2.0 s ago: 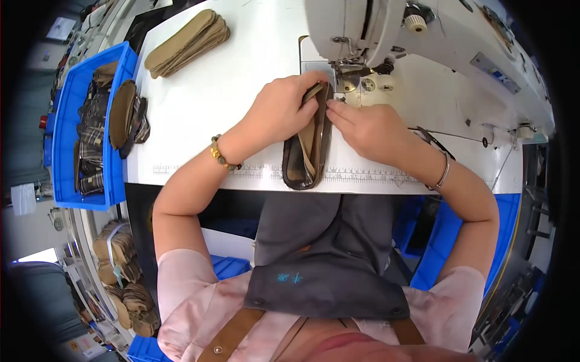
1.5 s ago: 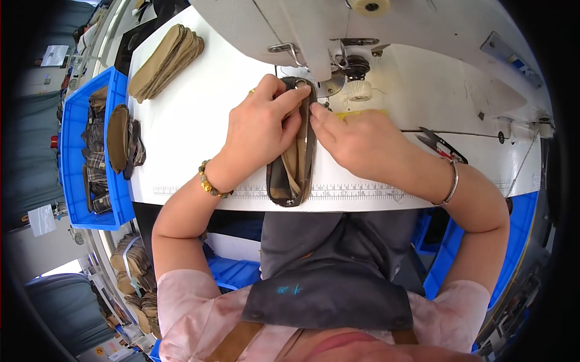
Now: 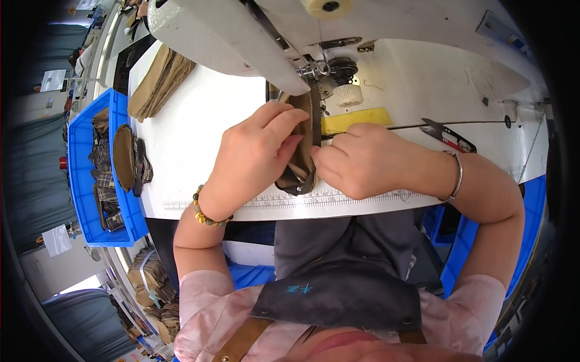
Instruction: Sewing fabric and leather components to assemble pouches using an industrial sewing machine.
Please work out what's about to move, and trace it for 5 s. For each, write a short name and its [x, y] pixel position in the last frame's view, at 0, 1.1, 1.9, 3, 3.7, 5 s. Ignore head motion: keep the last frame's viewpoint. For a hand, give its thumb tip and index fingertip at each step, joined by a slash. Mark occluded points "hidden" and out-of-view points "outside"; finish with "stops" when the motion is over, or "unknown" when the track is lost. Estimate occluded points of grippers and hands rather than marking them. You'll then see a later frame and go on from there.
plaid zip pouch with tan lining: [299, 136] [303, 127] [307, 126] [295, 102] stops
left hand: [296, 137]/[305, 122] [302, 147]/[313, 134] [308, 144]/[322, 133] [285, 130]/[296, 108] [303, 148]/[301, 142] [306, 144]/[317, 133]
right hand: [339, 168]/[324, 158] [345, 182]/[339, 162] [345, 178]/[343, 163] [335, 141]/[336, 137] [336, 144]/[340, 141] [337, 157]/[341, 152]

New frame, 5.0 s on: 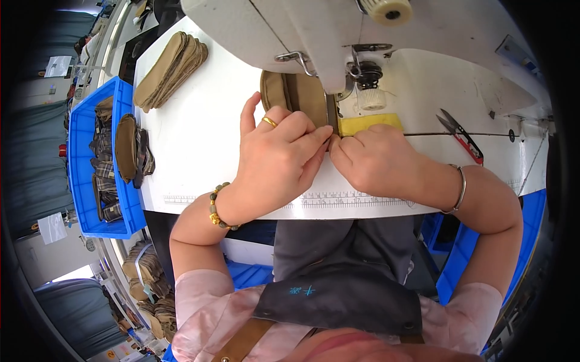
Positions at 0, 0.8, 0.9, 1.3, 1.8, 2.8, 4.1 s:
plaid zip pouch with tan lining: [304, 101] [304, 88] [303, 84] [321, 95] [312, 96] [284, 77] [275, 77]
left hand: [316, 144]/[327, 134] [320, 131]/[327, 125] [320, 121]/[324, 116] [310, 109]/[318, 98] [303, 125]/[321, 104] [303, 106]/[319, 88] [292, 108]/[314, 88]
right hand: [346, 159]/[349, 154] [347, 152]/[344, 141] [347, 142]/[339, 123] [345, 133]/[333, 112] [345, 134]/[331, 114] [347, 120]/[349, 118] [353, 117]/[351, 113]

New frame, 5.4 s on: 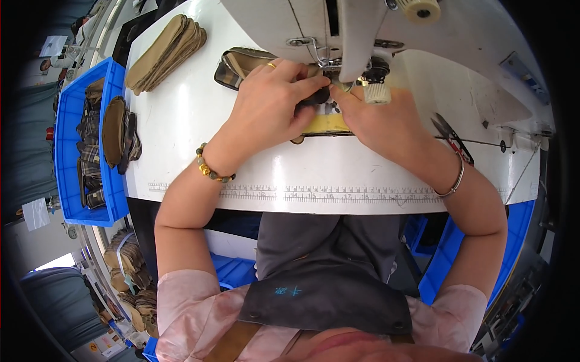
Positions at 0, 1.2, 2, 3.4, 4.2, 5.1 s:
plaid zip pouch with tan lining: [263, 72] [260, 64] [259, 69] [252, 68] [262, 75] [259, 84]
left hand: [305, 108]/[322, 85] [308, 109]/[319, 96] [304, 104]/[317, 89] [303, 99]/[315, 83] [294, 98]/[316, 87] [311, 95]/[318, 84]
right hand: [347, 112]/[349, 110] [350, 107]/[347, 103] [354, 102]/[352, 98] [350, 106]/[346, 100] [355, 100]/[355, 99] [346, 104]/[353, 105]

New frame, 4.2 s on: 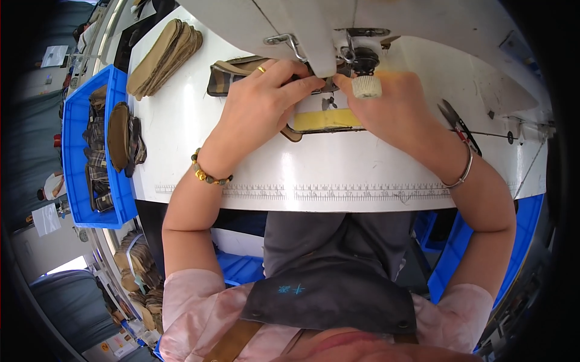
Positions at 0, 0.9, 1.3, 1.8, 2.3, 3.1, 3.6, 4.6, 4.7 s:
plaid zip pouch with tan lining: [258, 74] [256, 83] [256, 82] [250, 77] [252, 122] hidden hidden hidden hidden
left hand: [292, 95]/[313, 83] [309, 91]/[316, 80] [301, 90]/[315, 80] [302, 81]/[316, 69] [318, 132]/[322, 121] [273, 166]/[261, 159] outside outside outside
right hand: [355, 94]/[354, 93] [345, 99]/[353, 99] [352, 100]/[349, 97] [353, 97]/[346, 90] [355, 107]/[347, 95] [510, 219]/[516, 212] [436, 143]/[435, 128] [311, 178]/[304, 171] [311, 178]/[305, 170]

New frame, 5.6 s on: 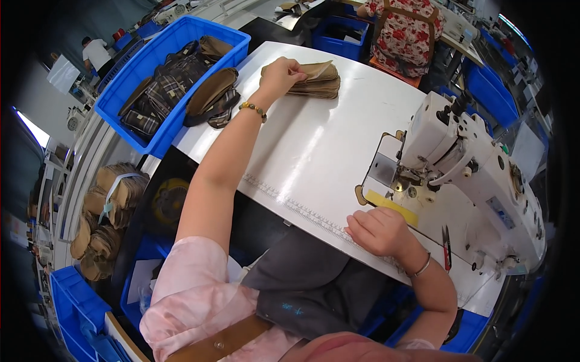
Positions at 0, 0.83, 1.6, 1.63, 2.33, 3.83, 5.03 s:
tan oval fabric panel: [306, 72] [350, 160] [343, 175] [347, 177] [351, 179] [351, 179] [367, 208]
plaid zip pouch shell with tan backing: [211, 92] [218, 85] [304, 120] [315, 136] [328, 215] [326, 234] [338, 184]
left hand: [305, 78]/[300, 75] [210, 89]/[204, 82] [269, 119]/[261, 114] [274, 135]/[267, 133] [339, 196]/[334, 200] [329, 240]/[323, 233] [379, 184]/[380, 181]
right hand: [351, 228]/[353, 220] [357, 217]/[366, 187] [353, 218]/[358, 199] [358, 213]/[358, 200] [353, 225]/[350, 214] [338, 238]/[342, 242] [374, 228]/[373, 212]

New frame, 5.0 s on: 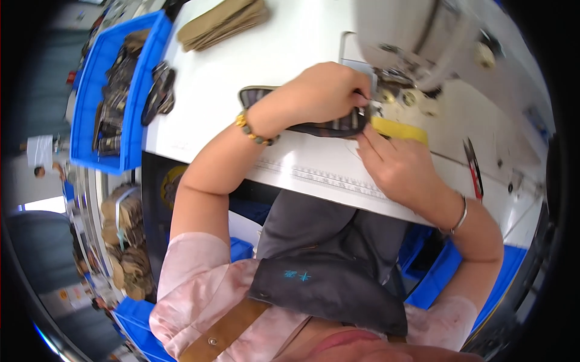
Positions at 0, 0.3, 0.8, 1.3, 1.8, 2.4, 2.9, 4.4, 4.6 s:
tan oval fabric panel: [352, 138] [352, 137] [353, 136] [358, 139] [360, 137] [364, 125] [365, 122] hidden hidden
plaid zip pouch shell with tan backing: [306, 118] [323, 121] [306, 117] [309, 126] [308, 126] [311, 129] [312, 131] [321, 94] [321, 93]
left hand: [361, 100]/[362, 96] [372, 113]/[374, 111] [355, 101]/[355, 98] [358, 102]/[357, 99] [358, 103]/[358, 99] [359, 108]/[358, 103] [358, 108]/[358, 102] [365, 69]/[377, 61] [363, 69]/[375, 61]
right hand: [370, 159]/[363, 140] [369, 154]/[368, 141] [374, 165]/[366, 145] [366, 169]/[365, 150] [375, 155]/[379, 155] [377, 156]/[380, 155] [380, 154]/[375, 142] [391, 124]/[381, 97] [391, 126]/[382, 96]

